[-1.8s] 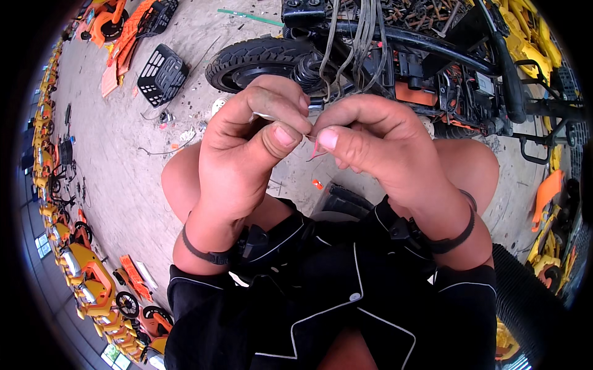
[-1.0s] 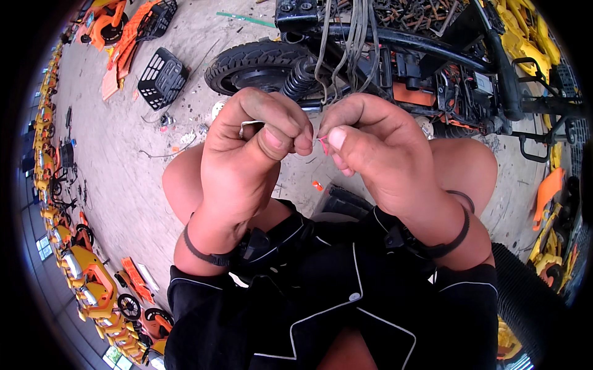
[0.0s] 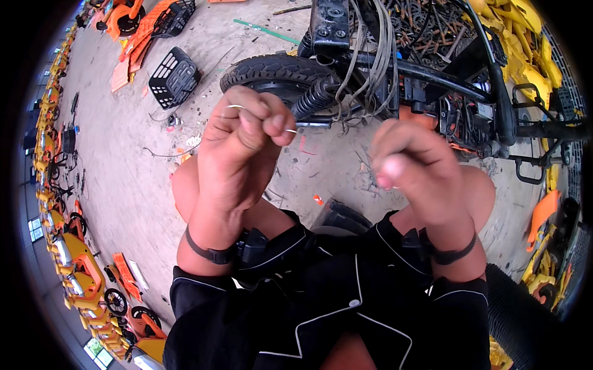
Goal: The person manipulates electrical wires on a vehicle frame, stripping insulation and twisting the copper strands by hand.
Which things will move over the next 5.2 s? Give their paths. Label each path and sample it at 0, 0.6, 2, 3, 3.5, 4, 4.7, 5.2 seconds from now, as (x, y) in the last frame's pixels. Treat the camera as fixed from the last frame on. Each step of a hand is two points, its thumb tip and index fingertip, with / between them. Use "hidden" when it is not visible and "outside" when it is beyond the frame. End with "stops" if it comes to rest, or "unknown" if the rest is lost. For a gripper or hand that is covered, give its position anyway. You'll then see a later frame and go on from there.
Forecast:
thin stranded wire with pink-red insulation: (289, 130) (327, 143) (318, 126) (268, 139) (289, 153) (298, 178) (310, 184) (302, 154)
left hand: (243, 123)/(257, 115) (294, 134)/(304, 127) (287, 117)/(310, 91) (317, 137)/(314, 122) (329, 144)/(324, 129) (332, 155)/(336, 138) (337, 156)/(347, 141) (330, 151)/(324, 139)
right hand: (384, 171)/(380, 168) (336, 162)/(334, 150) (348, 143)/(335, 145) (345, 146)/(347, 134) (345, 147)/(345, 140) (357, 150)/(344, 143) (356, 146)/(353, 146) (355, 147)/(355, 150)

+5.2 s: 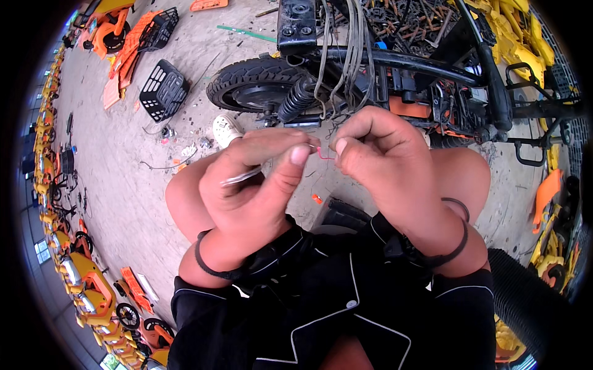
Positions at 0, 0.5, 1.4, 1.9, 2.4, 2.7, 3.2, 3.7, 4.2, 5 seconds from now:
thin stranded wire with pink-red insulation: (278, 162) (278, 162) (277, 161) (250, 151) (266, 152) (272, 158) (288, 176) (289, 178) (308, 151) (315, 143)
left hand: (307, 156)/(298, 144) (307, 153)/(300, 137) (305, 155)/(301, 150) (283, 150)/(278, 147) (294, 150)/(291, 143) (298, 149)/(296, 141) (301, 160)/(310, 151) (298, 165)/(310, 154) (289, 157)/(296, 157) (308, 154)/(300, 151)
right hand: (335, 149)/(335, 152) (326, 152)/(326, 133) (325, 156)/(323, 147) (328, 150)/(328, 146) (318, 164)/(316, 153) (326, 149)/(323, 133) (330, 148)/(325, 132) (333, 150)/(329, 138) (341, 135)/(346, 121) (331, 150)/(326, 132)

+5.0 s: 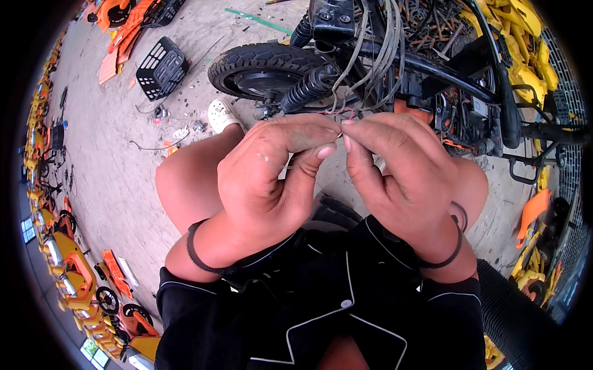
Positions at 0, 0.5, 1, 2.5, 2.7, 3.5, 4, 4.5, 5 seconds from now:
thin stranded wire with pink-red insulation: (337, 136) (338, 134) (292, 122) (296, 113) (307, 119) (310, 123) (317, 129) (324, 130) (325, 127)
left hand: (326, 147)/(322, 142) (327, 144)/(322, 140) (318, 137)/(317, 126) (297, 121)/(296, 115) (297, 122)/(296, 114) (282, 112)/(281, 106) (285, 116)/(284, 107) (285, 114)/(287, 108) (288, 113)/(290, 106)
right hand: (351, 145)/(353, 125) (349, 141)/(358, 131) (337, 149)/(332, 128) (330, 156)/(331, 147) (331, 157)/(341, 151) (339, 147)/(339, 140) (347, 146)/(338, 154) (349, 154)/(357, 146) (356, 149)/(351, 152)

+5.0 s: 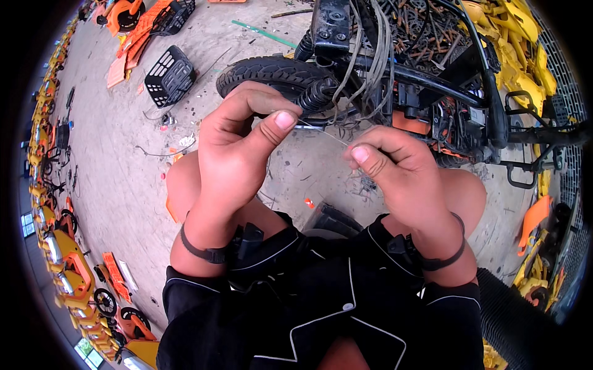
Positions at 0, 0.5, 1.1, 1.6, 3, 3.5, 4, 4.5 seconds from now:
thin stranded wire with pink-red insulation: (324, 132) (330, 127) (322, 127) (348, 145) hidden hidden hidden hidden
left hand: (292, 119)/(294, 113) (290, 112)/(291, 109) (285, 110)/(287, 107) (233, 79)/(246, 71) (358, 190)/(364, 173) (363, 159)/(356, 158) (350, 163)/(343, 159) (455, 191)/(436, 176)
right hand: (352, 152)/(348, 156) (361, 147)/(370, 144) (355, 155)/(356, 150) (355, 159)/(360, 158) (388, 200)/(366, 202) unknown

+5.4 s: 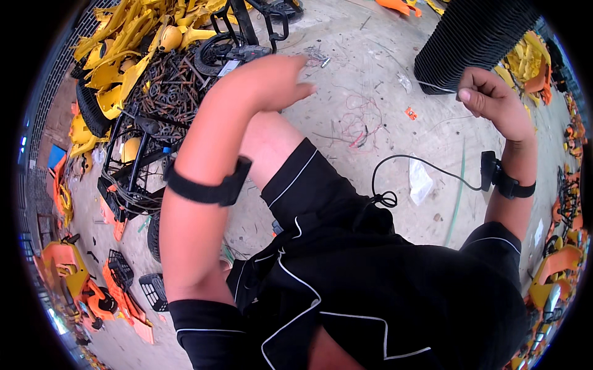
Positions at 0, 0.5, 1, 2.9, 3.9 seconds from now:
long thin red wire: (439, 88) (269, 150) (133, 229) (146, 223) (149, 217)
left hand: (312, 83)/(303, 56) (206, 204)/(200, 179) (174, 230)/(171, 222) (146, 229)/(145, 224) (152, 220)/(155, 210)

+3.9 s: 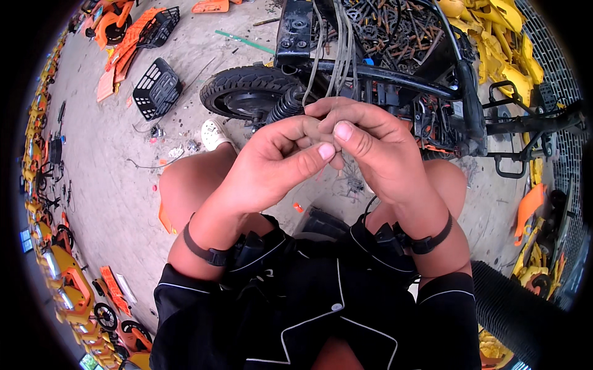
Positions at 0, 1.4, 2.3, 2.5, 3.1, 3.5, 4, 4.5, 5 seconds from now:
long thin red wire: (334, 141) (325, 130) (311, 137) stops
left hand: (330, 149)/(341, 137) (319, 133)/(324, 122) (306, 134)/(308, 127) (306, 137)/(309, 129) (308, 141)/(311, 135) (311, 143)/(310, 138) (307, 139)/(310, 132) stops
right hand: (340, 124)/(317, 121) (325, 133)/(308, 115) (319, 145)/(315, 142) (316, 148)/(311, 153) (313, 154)/(316, 148) (314, 147)/(311, 150) (312, 150)/(311, 151) (320, 152)/(319, 146) (321, 144)/(319, 146)

